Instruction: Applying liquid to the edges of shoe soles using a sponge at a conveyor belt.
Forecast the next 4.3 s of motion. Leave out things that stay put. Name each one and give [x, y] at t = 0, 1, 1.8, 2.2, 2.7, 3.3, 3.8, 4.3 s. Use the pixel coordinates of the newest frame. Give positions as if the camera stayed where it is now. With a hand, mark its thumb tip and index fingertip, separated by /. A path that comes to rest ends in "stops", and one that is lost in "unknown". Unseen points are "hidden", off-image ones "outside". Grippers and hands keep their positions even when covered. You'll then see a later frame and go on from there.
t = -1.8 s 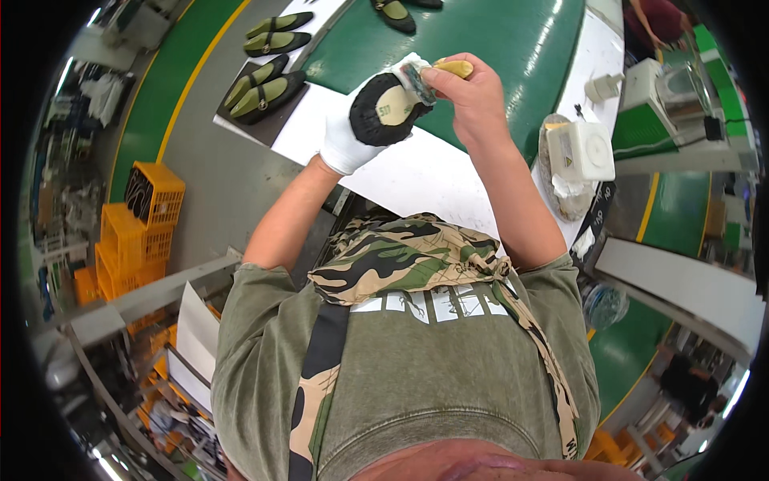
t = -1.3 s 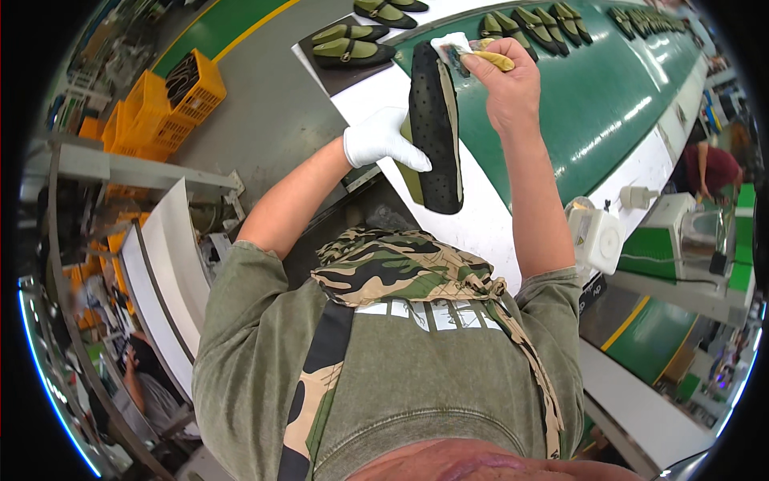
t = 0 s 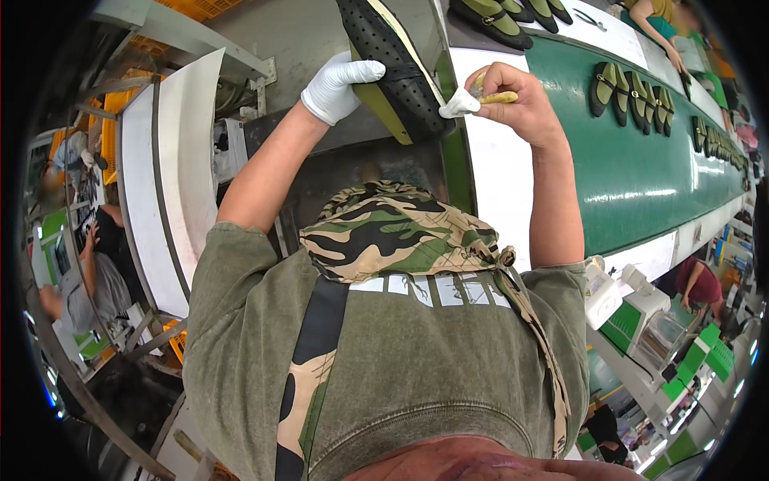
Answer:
yellow-handled brush with white sponge tip: [476, 102] [433, 60] [568, 280] [557, 330] [559, 313] [554, 326] [536, 340] [544, 332]
black dotted shoe on green last: [394, 70] [156, 182] hidden hidden hidden hidden hidden hidden
black dotted shoe on green last: [493, 25] [493, 25] [493, 25] [493, 25] [493, 25] [508, 30] [500, 29] [561, 71]
left hand: [377, 67]/[397, 55] [147, 182]/[152, 174] [283, 114]/[275, 106] [427, 90]/[435, 72] [441, 68]/[441, 55] [478, 19]/outside [482, 28]/[478, 9] [549, 61]/[547, 65]
right hand: [475, 113]/[490, 98] [433, 55]/[436, 53] [569, 282]/[570, 283] [556, 330]/[555, 333] [559, 316]/[561, 316] [553, 328]/[554, 328] [542, 342]/[540, 344] [548, 338]/[546, 335]

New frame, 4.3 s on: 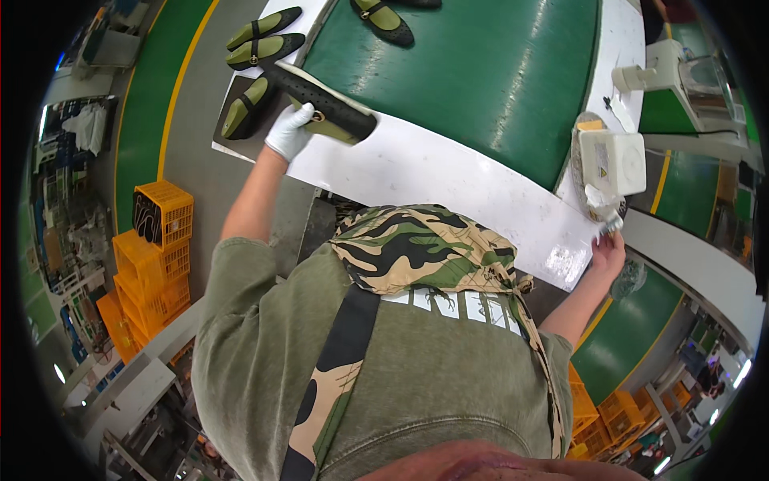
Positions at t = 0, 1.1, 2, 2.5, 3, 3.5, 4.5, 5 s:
yellow-handled brush with white sponge tip: [609, 228] [497, 152] [320, 223] [304, 300] [280, 277] [350, 190] [502, 126] [410, 91]
black dotted shoe on green last: [322, 102] [438, 180] [343, 297] [273, 367] [265, 437] [312, 434] hidden hidden
black dotted shoe on green last: [249, 106] [249, 106] [249, 106] [249, 106] [249, 106] [249, 106] [258, 100] [299, 131]
left hand: [311, 105]/[323, 94] [450, 181]/[450, 141] [335, 284]/[347, 250] [254, 324]/[260, 308] [248, 384]/[248, 371] [315, 416]/[305, 416] [261, 113]/[252, 99] [346, 153]/[309, 106]
right hand: [617, 230]/[614, 229] [497, 160]/[506, 143] [327, 231]/[331, 213] [314, 306]/[305, 289] [286, 280]/[280, 268] [353, 195]/[347, 182] [502, 126]/[510, 127] [412, 90]/[423, 84]

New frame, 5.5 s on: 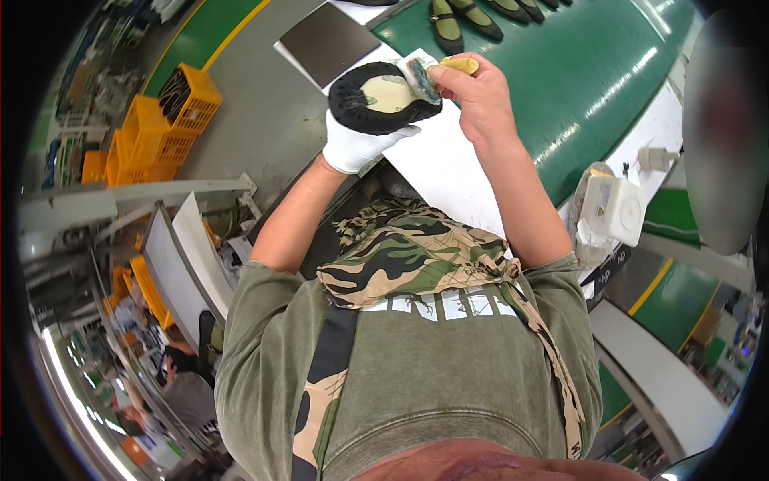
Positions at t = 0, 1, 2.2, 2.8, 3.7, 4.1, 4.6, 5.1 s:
yellow-handled brush with white sponge tip: [437, 72] [251, 151] [337, 107] [466, 107] [549, 177] [532, 69] [505, 74] [439, 12]
black dotted shoe on green last: [382, 99] [224, 191] [159, 284] hidden hidden hidden [167, 319] [167, 319]
black dotted shoe on green last: [446, 26] [446, 26] [446, 26] [446, 26] [442, 29] [443, 20] [451, 81] [407, 92]
left hand: [415, 128]/[396, 81] [235, 187]/[247, 157] [146, 281]/[150, 270] [191, 185]/[179, 176] [427, 38]/[435, 30] [452, 64]/[466, 21] [459, 109]/[468, 69] [408, 132]/[419, 84]
right hand: [433, 70]/[443, 65] [255, 156]/[256, 141] [338, 111]/[341, 99] [467, 110]/[477, 105] [550, 176]/[554, 181] [535, 69]/[542, 71] [506, 70]/[513, 74] [437, 16]/[455, 11]

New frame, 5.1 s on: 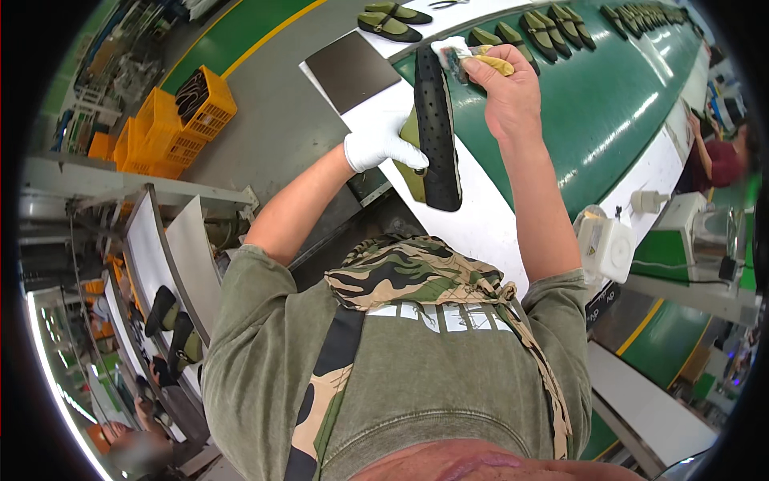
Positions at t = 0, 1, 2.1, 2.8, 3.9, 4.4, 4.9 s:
yellow-handled brush with white sponge tip: [470, 59] [315, 94] [339, 165] [412, 109] [587, 295] [587, 295] [571, 314]
black dotted shoe on green last: [434, 126] [292, 153] [279, 163] [120, 243] hidden hidden hidden
black dotted shoe on green last: [485, 40] [485, 40] [485, 40] [485, 40] [485, 40] [485, 40] [470, 84]
left hand: [429, 162]/[442, 120] [297, 145]/[318, 141] [269, 154]/[288, 142] [110, 221]/[119, 214] [380, 130]/[395, 105] [409, 93]/[416, 75] [435, 79]/[460, 70]
right hand: [467, 63]/[483, 59] [317, 99]/[329, 87] [343, 171]/[347, 155] [421, 117]/[428, 111] [584, 297]/[588, 299] [586, 294]/[590, 295] [577, 313]/[577, 317]

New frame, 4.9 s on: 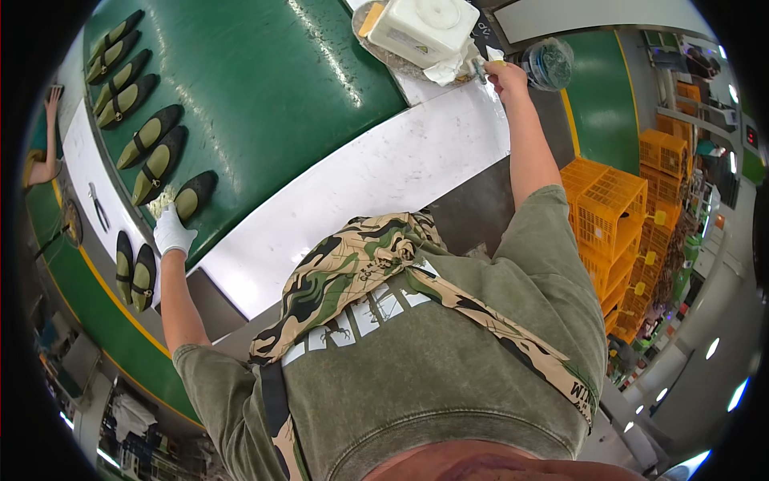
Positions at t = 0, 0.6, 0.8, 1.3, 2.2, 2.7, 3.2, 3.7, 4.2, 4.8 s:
yellow-handled brush with white sponge tip: [484, 72] [490, 72] [491, 72] [344, 115] [262, 351] [262, 397] [308, 404] [278, 397] [251, 317] [265, 211]
black dotted shoe on green last: [190, 198] [176, 196] [181, 204] [254, 242] [294, 309] [321, 384] [310, 405] [330, 465] outside hidden
left hand: [191, 233]/[173, 204] [186, 206]/[173, 202] [168, 203]/[175, 188] [311, 221]/[252, 203] [350, 299]/[288, 291] [334, 396]/[298, 369] [308, 418]/[294, 403] [330, 472]/[316, 466] outside [238, 437]/[230, 445]
right hand: [485, 65]/[489, 66] [490, 75]/[493, 75] [492, 76]/[495, 75] [355, 111]/[355, 98] [269, 357]/[246, 337] [270, 391]/[259, 392] [313, 401]/[301, 402] [284, 390]/[276, 395] [254, 322]/[242, 319] [267, 209]/[264, 197]

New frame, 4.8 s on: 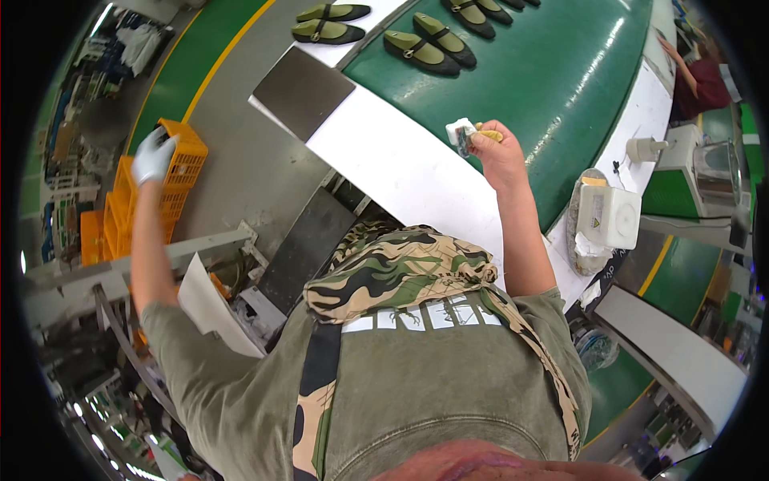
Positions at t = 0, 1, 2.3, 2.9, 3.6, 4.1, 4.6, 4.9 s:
yellow-handled brush with white sponge tip: [472, 135] [526, 130] [414, 103] [248, 174] [225, 234] [219, 238] [226, 206] [240, 194]
black dotted shoe on green last: [422, 53] [427, 57] [406, 172] [268, 226] [218, 242] [197, 267] [222, 401] [263, 415]
left hand: [176, 139]/[162, 132] [413, 62]/[426, 61] [417, 221]/[412, 153] [253, 234]/[278, 215] [199, 247]/[210, 229] [188, 277]/[193, 263] [212, 401]/[217, 395] [254, 431]/[261, 433]
right hand: [477, 136]/[483, 133] [526, 127]/[531, 132] [409, 109]/[425, 95] [256, 181]/[257, 165] [233, 241]/[229, 229] [224, 240]/[218, 230] [229, 207]/[228, 199] [243, 194]/[243, 188]

